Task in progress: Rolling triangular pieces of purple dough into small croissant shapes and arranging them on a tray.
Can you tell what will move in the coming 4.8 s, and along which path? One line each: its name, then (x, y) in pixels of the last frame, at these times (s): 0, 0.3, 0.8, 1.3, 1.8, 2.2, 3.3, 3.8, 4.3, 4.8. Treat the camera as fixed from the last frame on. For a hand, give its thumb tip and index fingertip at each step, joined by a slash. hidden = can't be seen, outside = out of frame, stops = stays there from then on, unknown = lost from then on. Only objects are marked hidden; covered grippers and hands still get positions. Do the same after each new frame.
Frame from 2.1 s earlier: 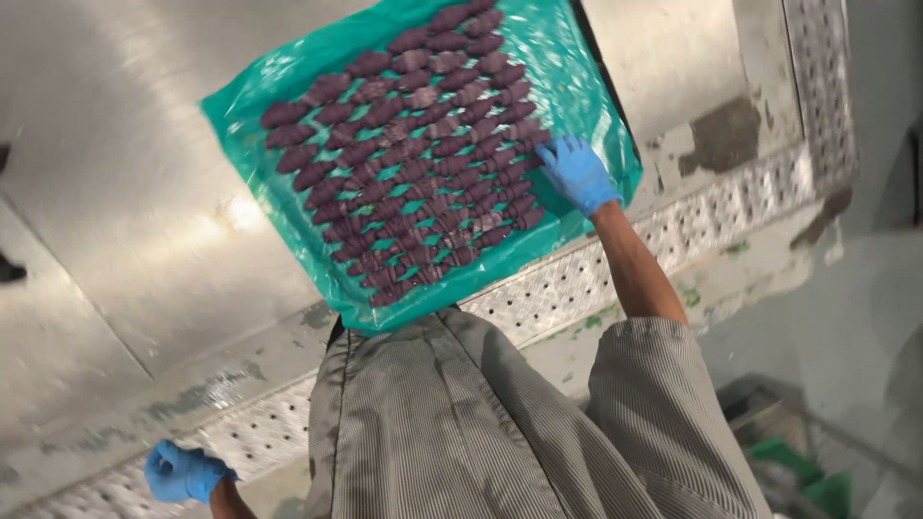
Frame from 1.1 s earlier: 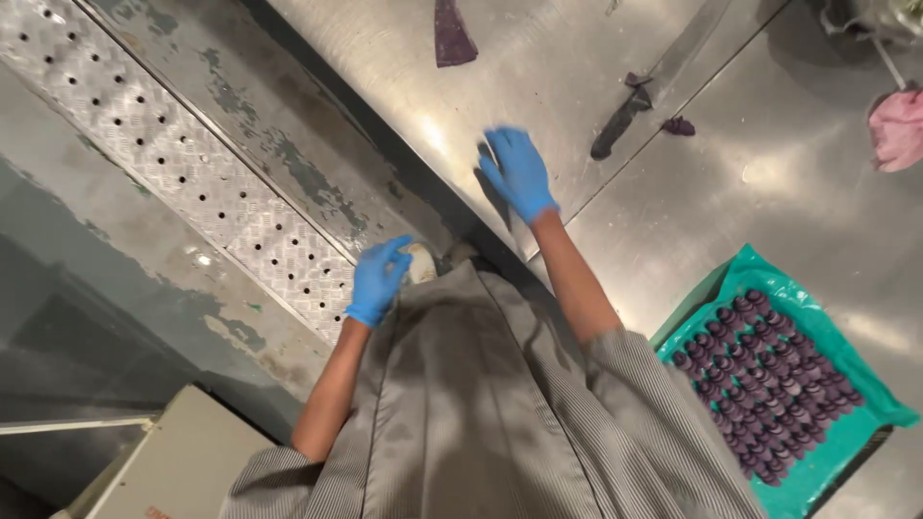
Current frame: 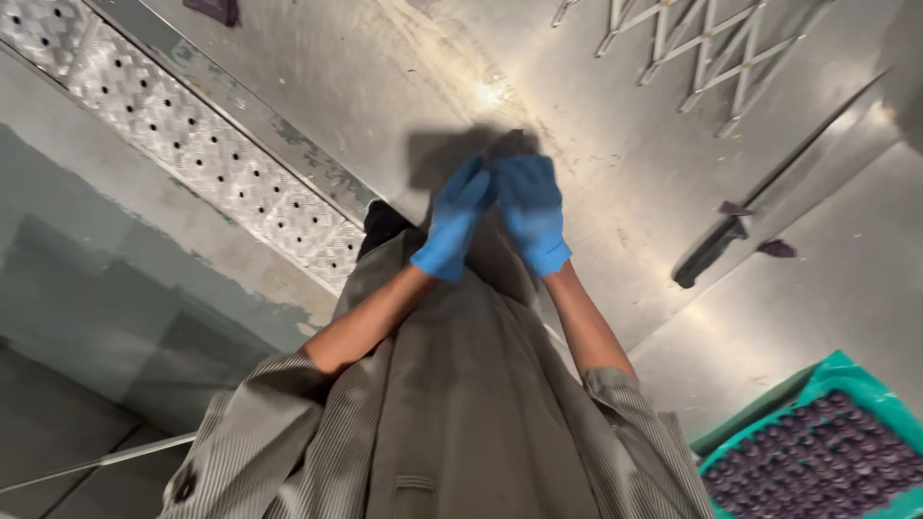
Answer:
purple dough triangle: (511, 146) (500, 214) (511, 176) (527, 155) (538, 145) (531, 146) (542, 183) (546, 182) (540, 173) (545, 171)
purple dough triangle: (515, 143) (621, 213) stops
left hand: (487, 182)/(486, 162) (485, 207)/(491, 199) (476, 168)/(483, 167) (487, 235)/(513, 187) (490, 234)/(517, 183) (484, 237)/(513, 186) (501, 195)/(503, 185) (513, 188)/(529, 171) (497, 192)/(506, 181) (509, 188)/(513, 178)
right hand: (514, 175)/(506, 170) (508, 223)/(499, 237) (530, 159)/(523, 145) (527, 141)/(519, 132) (573, 88)/(559, 82) unknown

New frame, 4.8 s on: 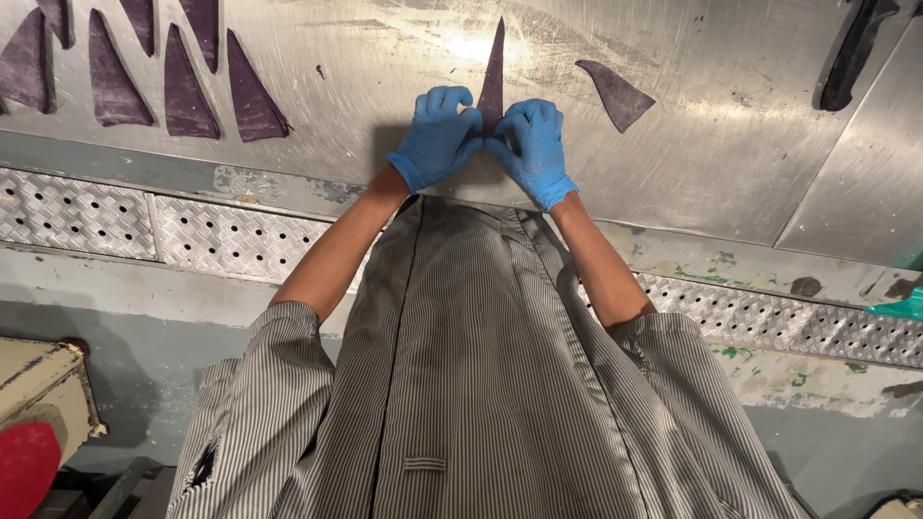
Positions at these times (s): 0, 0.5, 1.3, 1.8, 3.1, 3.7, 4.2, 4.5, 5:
purple dough triangle: (490, 98) (488, 97) (489, 96) (496, 96) (475, 139) (400, 399) (482, 477) (511, 476) (552, 457)
left hand: (479, 142)/(475, 129) (474, 146)/(471, 133) (480, 137)/(480, 116) (487, 134)/(488, 111) (462, 146)/(480, 137) (374, 427)/(403, 386) (453, 481)/(476, 446) (488, 480)/(507, 452) (528, 459)/(544, 434)
right hand: (490, 147)/(501, 133) (491, 146)/(490, 131) (491, 139)/(491, 122) (496, 136)/(498, 116) (480, 157)/(497, 107) (403, 422)/(440, 375) (466, 498)/(507, 479) (505, 499)/(544, 480) (547, 482)/(583, 461)

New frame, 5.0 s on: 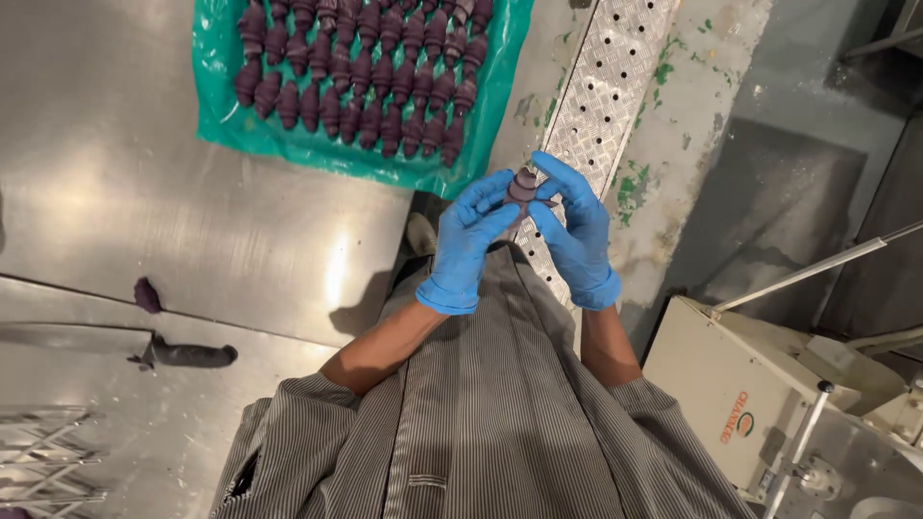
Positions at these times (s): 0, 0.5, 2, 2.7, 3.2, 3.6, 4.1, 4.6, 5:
purple dough triangle: (524, 189) (553, 133) (555, 90) outside hidden hidden hidden hidden hidden
purple dough triangle: outside outside outside outside outside (130, 177) (197, 225) (219, 233) (225, 219)
left hand: (512, 213)/(512, 180) (539, 162)/(540, 131) (514, 118)/(522, 104) (318, 223)/(328, 228) (214, 214)/(198, 214) (223, 157)/(207, 169) (253, 214)/(225, 197) (271, 241)/(255, 229) (275, 231)/(253, 222)
right hand: (532, 211)/(542, 159) (562, 151)/(579, 98) (560, 99)/(558, 85) (586, 19)/(585, 3) (764, 105)/(783, 84) (670, 132)/(689, 117) (294, 174)/(291, 210) (222, 201)/(229, 205) (235, 184)/(238, 184)

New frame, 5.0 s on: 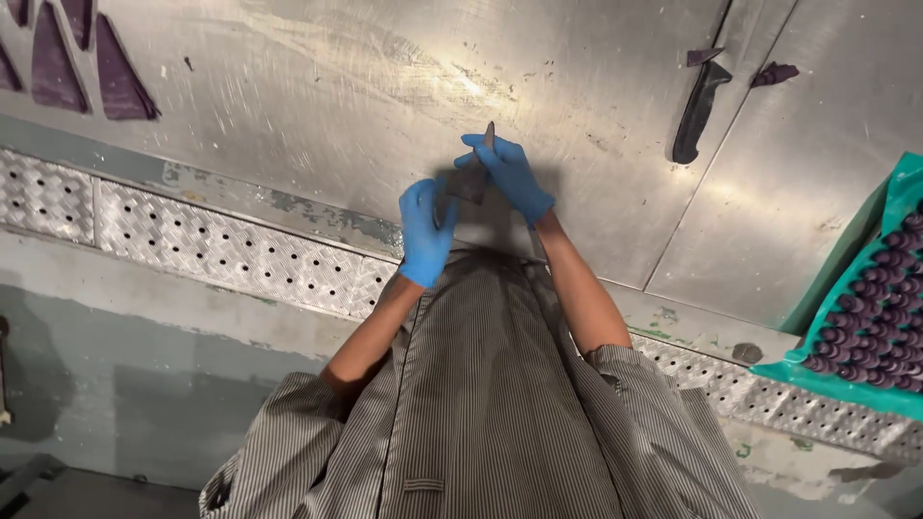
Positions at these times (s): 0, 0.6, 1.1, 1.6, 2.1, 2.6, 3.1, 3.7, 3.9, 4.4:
purple dough triangle: (470, 176) (479, 154) (482, 156) (480, 156) (481, 156) (482, 152) (476, 150) (485, 153) (484, 151) (487, 146)
left hand: (454, 205)/(444, 179) (492, 247)/(481, 192) (487, 251)/(483, 201) (448, 199)/(451, 191) (452, 192)/(454, 184) (469, 181)/(465, 166) (456, 198)/(460, 182) (472, 188)/(468, 177) (471, 182)/(468, 167) (470, 185)/(470, 178)
right hand: (480, 146)/(465, 141) (488, 113)/(470, 112) (501, 73)/(490, 62) (494, 210)/(489, 196) (494, 199)/(492, 193) (489, 188)/(493, 180) (486, 200)/(485, 180) (482, 195)/(493, 187) (482, 193)/(490, 183) (487, 189)/(486, 175)

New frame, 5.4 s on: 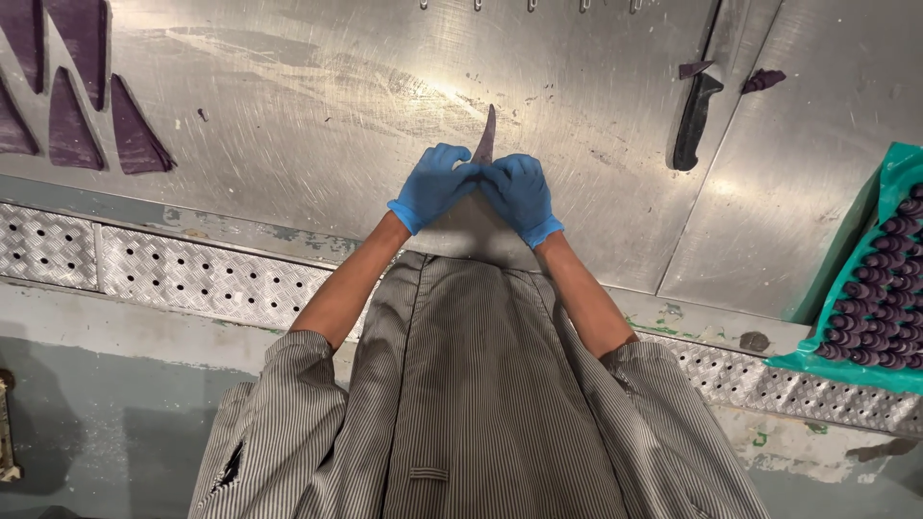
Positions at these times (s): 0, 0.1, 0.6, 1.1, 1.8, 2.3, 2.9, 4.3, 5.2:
purple dough triangle: (485, 147) (484, 147) (479, 149) (480, 143) (485, 167) (479, 197) (606, 208) (651, 193) (708, 189)
left hand: (475, 183)/(477, 168) (475, 183)/(477, 168) (471, 180)/(475, 165) (473, 174)/(490, 146) (469, 181)/(485, 169) (462, 210)/(478, 179) (587, 215)/(602, 183) (632, 183)/(635, 156) (394, 138)/(390, 117)
right hand: (482, 182)/(484, 169) (481, 182)/(484, 168) (474, 180)/(476, 166) (472, 173)/(481, 159) (488, 186)/(506, 124) (487, 217)/(523, 151) (611, 221)/(667, 168) (678, 208)/(692, 157) (721, 195)/(719, 182)

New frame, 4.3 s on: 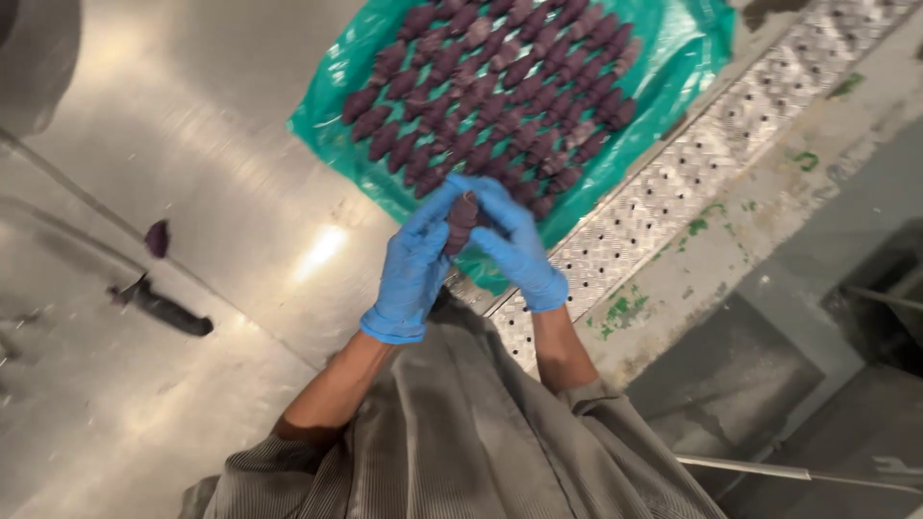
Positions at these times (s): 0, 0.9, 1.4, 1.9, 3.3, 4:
purple dough triangle: (461, 223) (605, 110) (637, 155) hidden hidden hidden
purple dough triangle: (100, 441) (100, 441) (100, 441) (100, 441) outside outside
purple dough triangle: (100, 441) (100, 441) (100, 441) (100, 441) outside outside
left hand: (441, 226)/(445, 191) (296, 292)/(292, 273) (289, 283)/(289, 266) (330, 301)/(335, 296) (103, 320)/(91, 318) (46, 260)/(51, 241)
right hand: (472, 233)/(466, 174) (621, 106)/(609, 96) (644, 150)/(643, 145) unknown

